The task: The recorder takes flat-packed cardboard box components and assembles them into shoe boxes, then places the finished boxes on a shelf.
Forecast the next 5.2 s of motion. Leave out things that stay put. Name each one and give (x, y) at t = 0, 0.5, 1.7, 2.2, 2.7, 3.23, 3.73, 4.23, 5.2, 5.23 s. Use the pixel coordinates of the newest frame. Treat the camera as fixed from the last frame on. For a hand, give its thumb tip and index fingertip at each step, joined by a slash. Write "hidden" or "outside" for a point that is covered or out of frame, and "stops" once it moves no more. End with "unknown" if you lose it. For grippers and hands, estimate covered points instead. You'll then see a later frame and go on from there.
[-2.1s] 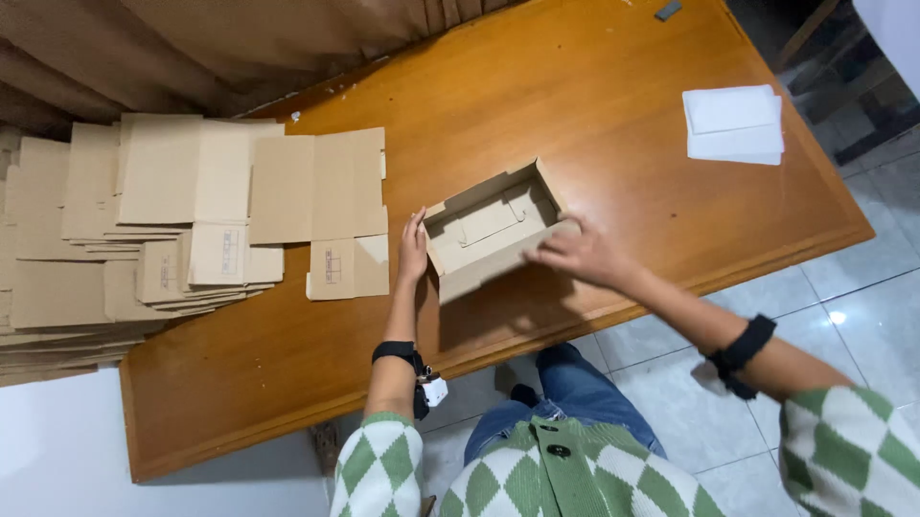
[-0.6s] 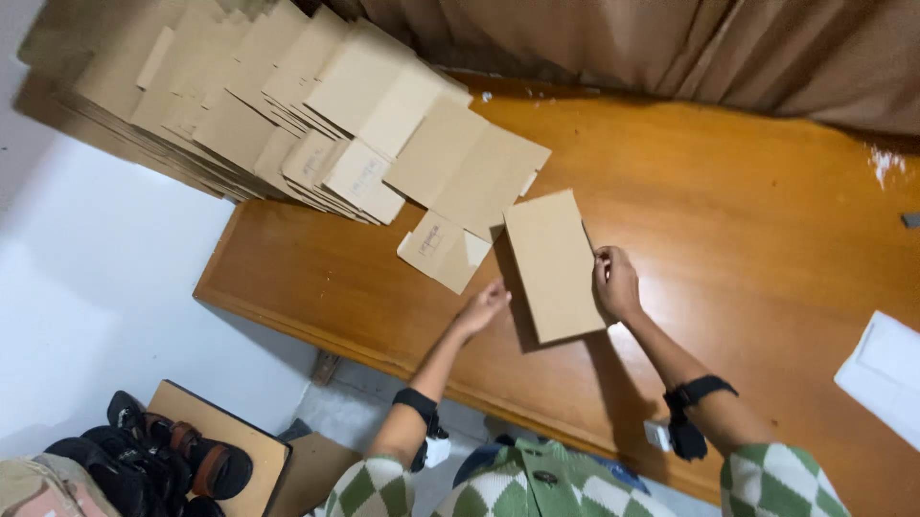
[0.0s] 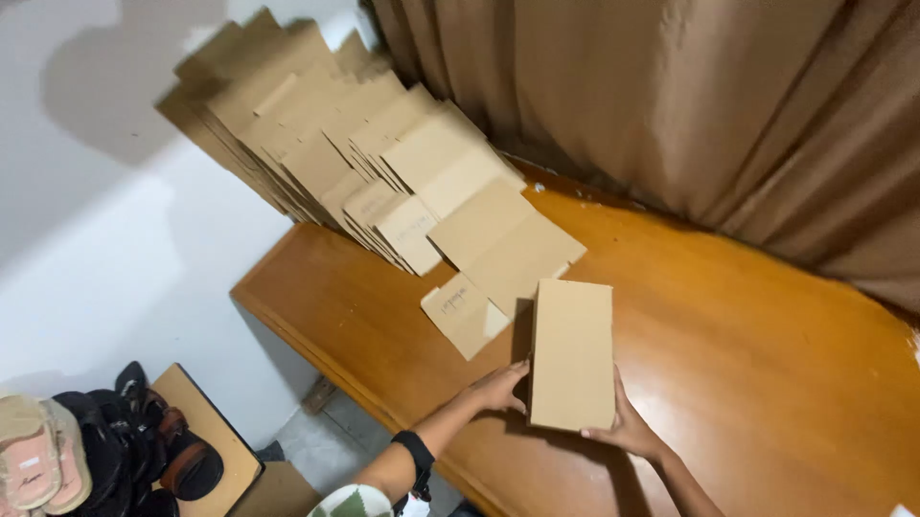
brown cardboard shoe box: (572, 355) (518, 107) outside outside outside outside hidden hidden hidden hidden
folding cardboard shoe box: (503, 258) (503, 258) (503, 258) (503, 258) (503, 258) (503, 258) (503, 258) (503, 258) (480, 231) (481, 232)
left hand: (526, 413)/(543, 353) (457, 218)/(450, 154) outside outside outside outside outside (386, 99)/(383, 96) (446, 272)/(436, 228) (447, 274)/(436, 229)
right hand: (582, 434)/(613, 362) (540, 236)/(580, 115) outside unknown

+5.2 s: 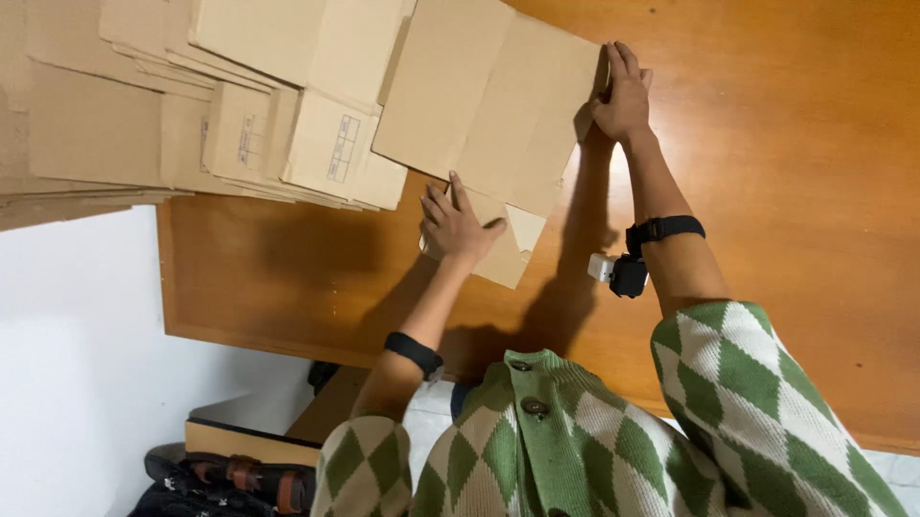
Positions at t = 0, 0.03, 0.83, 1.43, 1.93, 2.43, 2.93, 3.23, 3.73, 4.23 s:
folding cardboard shoe box: (489, 122) (489, 123) (530, 149) (667, 207) (775, 306) (729, 262) (704, 273) (722, 299) (659, 268) (665, 283)
left hand: (506, 220)/(448, 172) (509, 222)/(450, 174) (509, 233)/(478, 171) (573, 252)/(580, 173) (669, 262)/(669, 173) (614, 248)/(604, 191) (559, 241)/(546, 199) (511, 219)/(500, 196) (513, 216)/(504, 208) (564, 222)/(494, 201)
right hand: (600, 102)/(609, 42) (600, 101)/(609, 42) (629, 169)/(649, 121) (729, 236)/(751, 205) (889, 281)/(837, 255) (799, 218)/(764, 204) (776, 188)/(739, 170) (781, 216)/(761, 172) (707, 206)/(677, 199) (686, 229)/(732, 161)

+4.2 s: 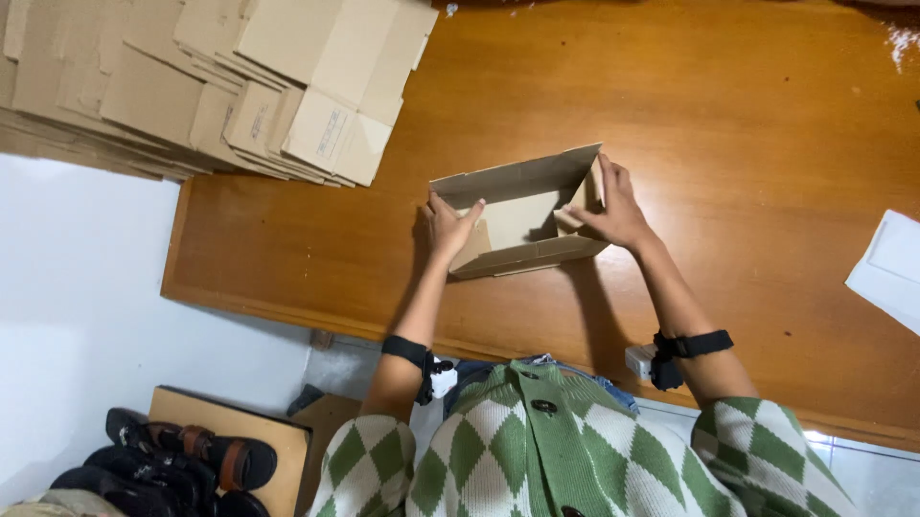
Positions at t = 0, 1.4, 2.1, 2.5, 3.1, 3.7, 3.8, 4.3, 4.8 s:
folding cardboard shoe box: (517, 213) (526, 228) (535, 228) (541, 236) (549, 224) (535, 235) stops
left hand: (481, 204)/(427, 187) (445, 222)/(454, 213) (501, 233)/(468, 200) (500, 254)/(467, 199) (508, 234)/(468, 185) (514, 228)/(504, 185) (517, 231)/(506, 188) (515, 236)/(507, 190) (483, 244)/(479, 216)
right hand: (572, 203)/(609, 149) (605, 217)/(591, 206) (582, 260)/(593, 205) (579, 258)/(591, 199) (616, 233)/(622, 184) (586, 258)/(582, 236) (584, 253)/(579, 237) (591, 256)/(574, 234) (591, 257)/(585, 226)

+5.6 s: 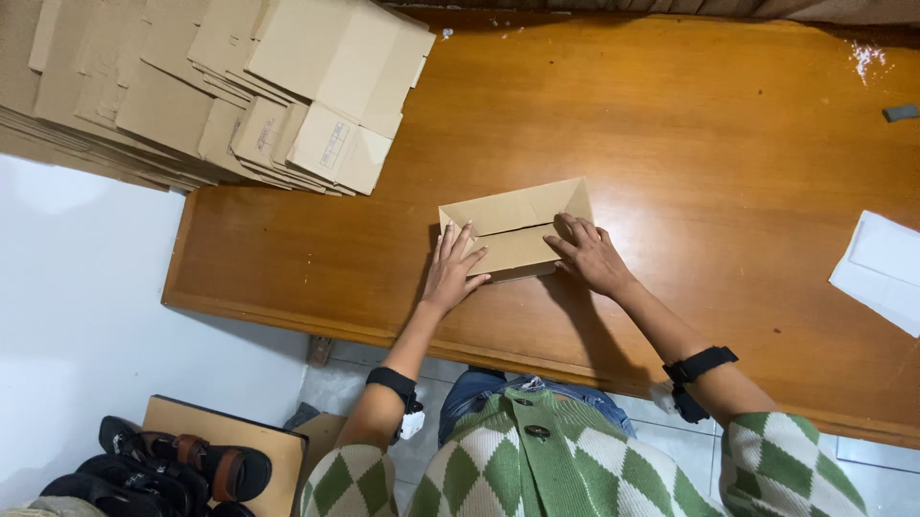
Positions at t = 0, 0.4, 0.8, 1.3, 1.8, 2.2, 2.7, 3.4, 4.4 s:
folding cardboard shoe box: (515, 230) (519, 229) (522, 227) (523, 239) (523, 239) (523, 250) (513, 214) (518, 201) (514, 209)
left hand: (489, 279)/(486, 250) (465, 282)/(427, 229) (455, 262)/(446, 255) (435, 233)/(437, 220) (447, 231)/(437, 241) (456, 228)/(449, 213) (412, 222)/(419, 232) (498, 201)/(465, 175) (504, 256)/(476, 212)
right hand: (558, 265)/(548, 235) (583, 259)/(607, 200) (585, 251)/(596, 212) (589, 248)/(600, 200) (590, 231)/(598, 212) (593, 226)/(616, 193) (595, 247)/(615, 239) (570, 211)/(563, 194) (541, 198)/(548, 180)

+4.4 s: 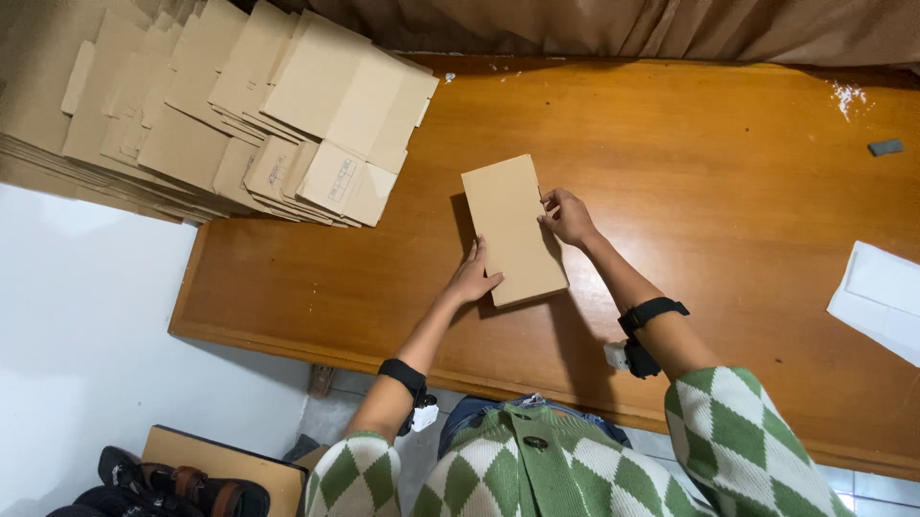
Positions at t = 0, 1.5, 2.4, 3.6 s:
folding cardboard shoe box: (513, 230) outside hidden hidden
left hand: (504, 276)/(477, 234) (102, 24)/outside unknown
right hand: (539, 220)/(546, 202) outside unknown

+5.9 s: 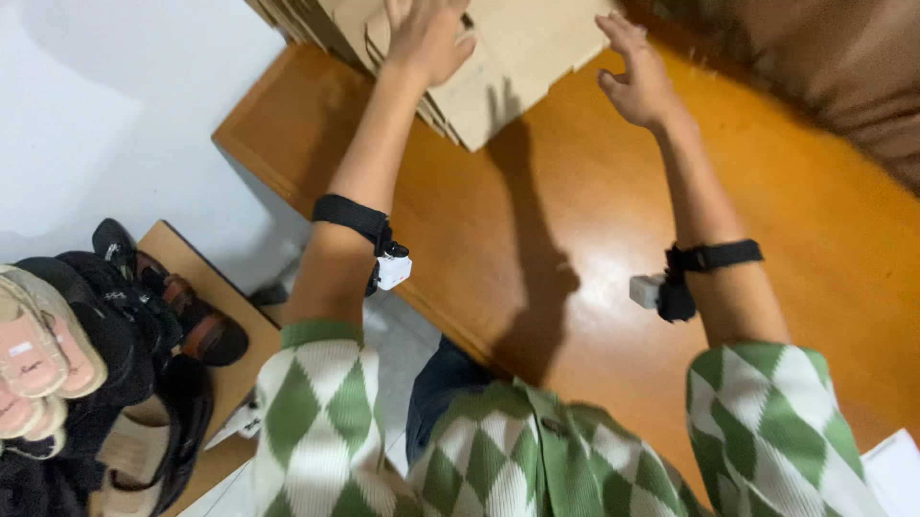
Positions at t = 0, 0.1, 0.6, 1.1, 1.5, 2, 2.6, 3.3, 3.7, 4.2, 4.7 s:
folding cardboard shoe box: (525, 43) (525, 43) (499, 20) (494, 7) (528, 38) (633, 203) (792, 397) (711, 341) (690, 339) (696, 343) (679, 348)
left hand: (473, 34)/outside (460, 101)/(457, 56) (453, 120)/(441, 72) (443, 106)/(436, 67) (480, 130)/(480, 95) (560, 189)/(540, 159) (709, 265)/(719, 238) (647, 320)/(658, 283) (663, 283)/(684, 270) (616, 314)/(638, 281) (631, 297)/(643, 284)
right hand: (600, 82)/(601, 25) (573, 106)/(573, 57) (504, 131)/(510, 126) (502, 117)/(510, 110) (555, 142)/(558, 127) (709, 278)/(706, 254) outside (784, 379)/(806, 371) (714, 409)/(810, 389) (779, 376)/(864, 345) (782, 390)/(816, 349)

